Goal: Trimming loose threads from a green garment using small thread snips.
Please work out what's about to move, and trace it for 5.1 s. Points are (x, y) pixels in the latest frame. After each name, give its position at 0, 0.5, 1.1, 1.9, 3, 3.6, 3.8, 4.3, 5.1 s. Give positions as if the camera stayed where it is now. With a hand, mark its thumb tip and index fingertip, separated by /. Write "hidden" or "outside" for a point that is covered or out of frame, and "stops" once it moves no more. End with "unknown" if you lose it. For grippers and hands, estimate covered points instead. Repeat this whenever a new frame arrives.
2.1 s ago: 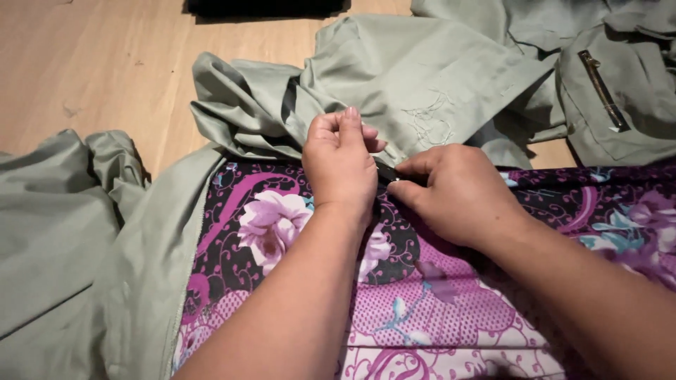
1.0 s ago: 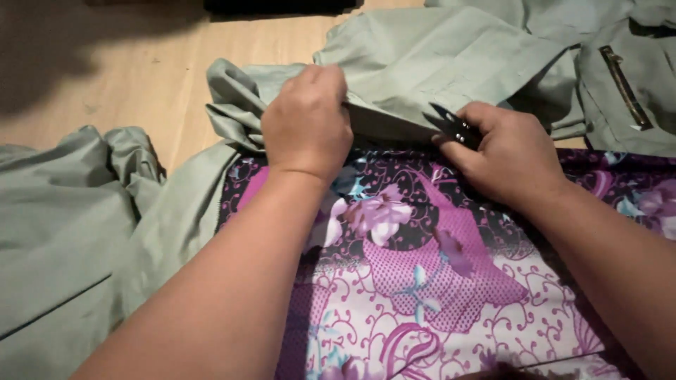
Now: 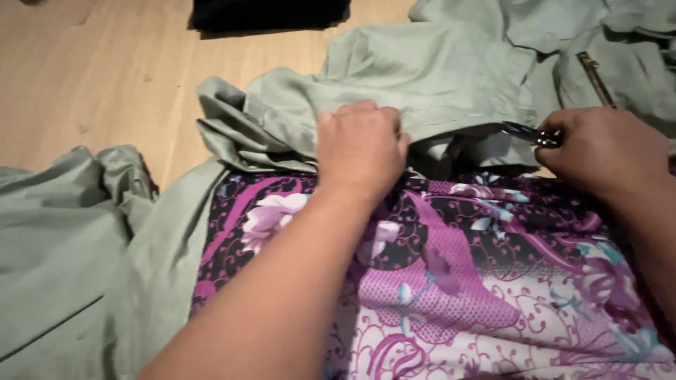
green garment: (433, 84) (439, 74) (432, 81) (428, 82) (418, 86) (419, 84) (421, 85) (420, 84) (416, 85)
black thread snips: (534, 135) (527, 134) (490, 142) (491, 133) (395, 141) (410, 143) (405, 151) (394, 154) (393, 153)
left hand: (406, 136)/(391, 130) (426, 127)/(435, 126) (425, 137)/(438, 139) (425, 150)/(444, 140) (335, 110)/(339, 109) (339, 144)/(347, 138) (336, 149)/(342, 147) (341, 140)/(346, 142) (340, 136)/(348, 140)
right hand: (543, 152)/(540, 141) (515, 148)/(530, 135) (485, 157)/(500, 136) (480, 145)/(503, 132) (392, 157)/(418, 156) (404, 154)/(424, 154) (402, 163)/(425, 164) (390, 168)/(415, 162) (390, 169)/(420, 165)

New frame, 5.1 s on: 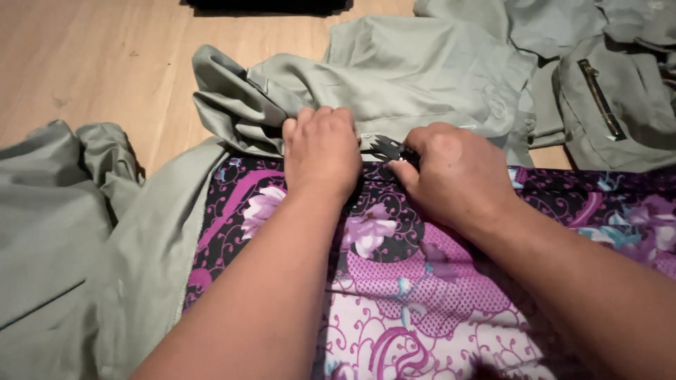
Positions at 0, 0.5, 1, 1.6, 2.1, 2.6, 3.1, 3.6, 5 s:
green garment: (423, 82) (425, 80) (423, 75) (422, 79) (433, 82) (432, 81) (429, 84) (439, 90) (447, 90)
black thread snips: (396, 151) (380, 143) (398, 127) (415, 130) (429, 137) (440, 136) (461, 167) (527, 129) (487, 183)
left hand: (342, 130)/(349, 135) (337, 139)/(341, 137) (353, 140)/(357, 140) (255, 121)/(237, 98) (325, 142)/(331, 140) (345, 160)/(350, 158) (344, 120)/(355, 125) (356, 132)/(346, 147) (265, 105)/(289, 113)
right hand: (393, 166)/(422, 165) (378, 159)/(408, 156) (393, 141)/(404, 126) (424, 150)/(424, 128) (442, 158)/(444, 138) (453, 156)/(455, 144) (464, 185)/(458, 184) (528, 148)/(528, 135) (483, 207)/(483, 208)

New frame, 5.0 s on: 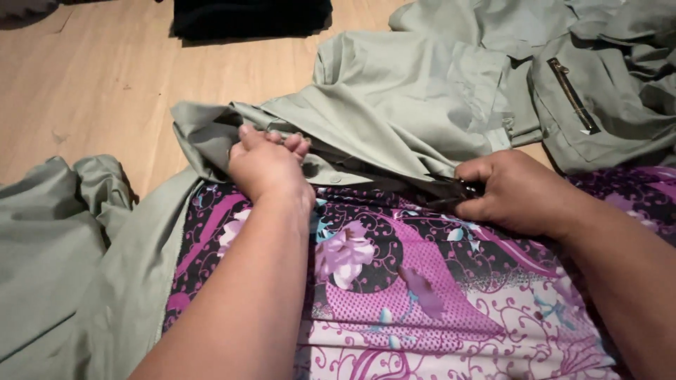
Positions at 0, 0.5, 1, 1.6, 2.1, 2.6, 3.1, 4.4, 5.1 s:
black thread snips: (461, 189) (497, 180) (452, 149) (463, 154) (503, 147) (504, 143) (469, 143) (508, 104) (513, 95)
left hand: (242, 130)/(265, 137) (278, 110)/(291, 127) (427, 171)/(429, 171) (291, 108)/(307, 134) (265, 94)/(301, 115) (364, 107)/(377, 123) (250, 109)/(257, 113) (247, 108)/(288, 87) (290, 101)/(324, 109)
right hand: (459, 213)/(459, 213) (503, 207)/(498, 206) (437, 178)/(434, 147) (465, 178)/(459, 176) (511, 168)/(507, 154) (495, 158)/(502, 145) (467, 152)/(460, 136) (472, 121)/(481, 125) (489, 111)/(481, 86)

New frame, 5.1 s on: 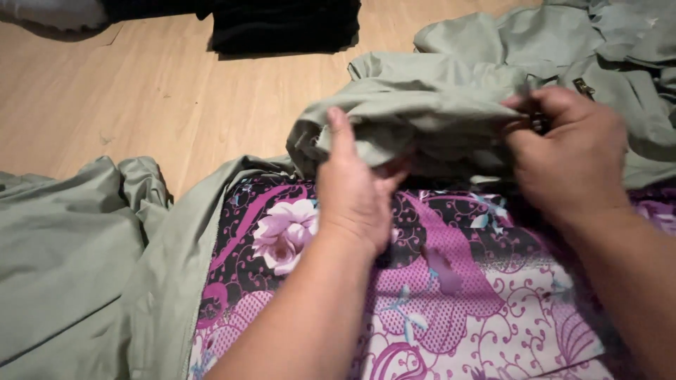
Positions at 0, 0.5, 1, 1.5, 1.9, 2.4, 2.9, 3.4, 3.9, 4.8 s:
green garment: (444, 111) (446, 117) (457, 101) (456, 112) (453, 115) (452, 107) (450, 113) (457, 118) (456, 112) (461, 113)
black thread snips: (536, 111) (535, 123) (457, 141) (470, 155) (560, 99) (479, 148) (508, 127) (469, 175) (513, 131) (475, 164)
left hand: (329, 111)/(354, 120) (329, 118)/(347, 122) (429, 179)/(433, 176) (419, 140)/(422, 137) (395, 134)/(398, 140) (465, 147)/(435, 120) (452, 215)/(443, 202) (425, 189)/(428, 189) (439, 202)/(440, 200) (424, 189)/(426, 185)
right hand: (512, 125)/(504, 102) (520, 144)/(517, 111) (440, 156)/(458, 179) (441, 163)/(456, 179) (523, 112)/(527, 121) (450, 168)/(439, 156) (463, 147)/(476, 154) (433, 195)/(421, 172) (463, 149)/(472, 146) (433, 173)/(433, 155)

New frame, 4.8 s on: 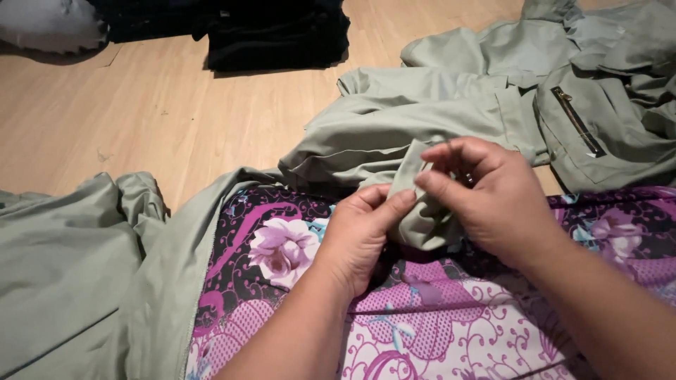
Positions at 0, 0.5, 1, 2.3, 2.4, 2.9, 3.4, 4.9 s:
green garment: (444, 121) (444, 125) (432, 118) (431, 120) (430, 121) (428, 123) (435, 121) (434, 129)
black thread snips: (458, 169) (443, 174) (458, 172) (428, 193) (422, 196) (420, 204) (429, 204) (558, 141)
left hand: (412, 194)/(414, 190) (420, 202)/(423, 198) (419, 177)/(423, 165) (372, 165)/(382, 168) (354, 165)/(365, 164) (392, 160)/(385, 188) (407, 158)/(413, 178) (309, 161)/(314, 166)
right hand: (420, 178)/(419, 161) (417, 188)/(408, 168) (417, 169)/(416, 146) (392, 214)/(406, 156) (380, 209)/(409, 174) (382, 224)/(426, 186) (422, 195)/(424, 179) (540, 134)/(546, 134)

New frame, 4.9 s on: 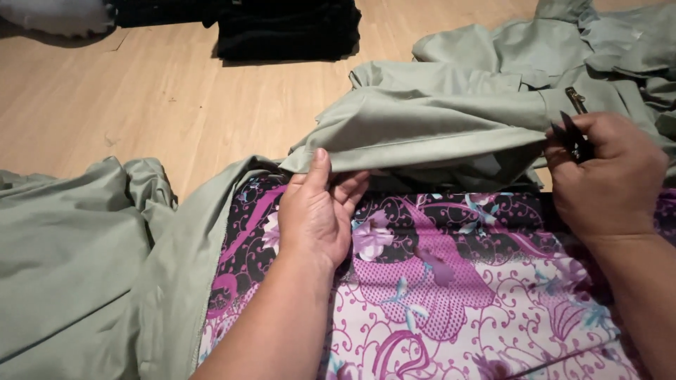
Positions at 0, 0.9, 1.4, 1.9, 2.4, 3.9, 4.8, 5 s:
green garment: (449, 121) (459, 125) (448, 127) (454, 126) (456, 126) (459, 132) (465, 138) (465, 135)
black thread snips: (571, 138) (595, 129) (589, 131) (583, 133) (590, 136) (514, 201) hidden hidden
left hand: (324, 149)/(327, 155) (336, 171)/(326, 157) (384, 161)/(388, 118) (478, 157)/(434, 156) (388, 117)/(393, 124) (471, 193)/(468, 193) (314, 144)/(313, 138) (434, 177)/(442, 175)
right hand: (553, 131)/(560, 131) (554, 122)/(563, 135) (545, 130)/(558, 133) (540, 134)/(551, 134) (542, 137)/(568, 144) (508, 163)/(503, 150) (589, 128)/(595, 132) (515, 121)/(540, 96)

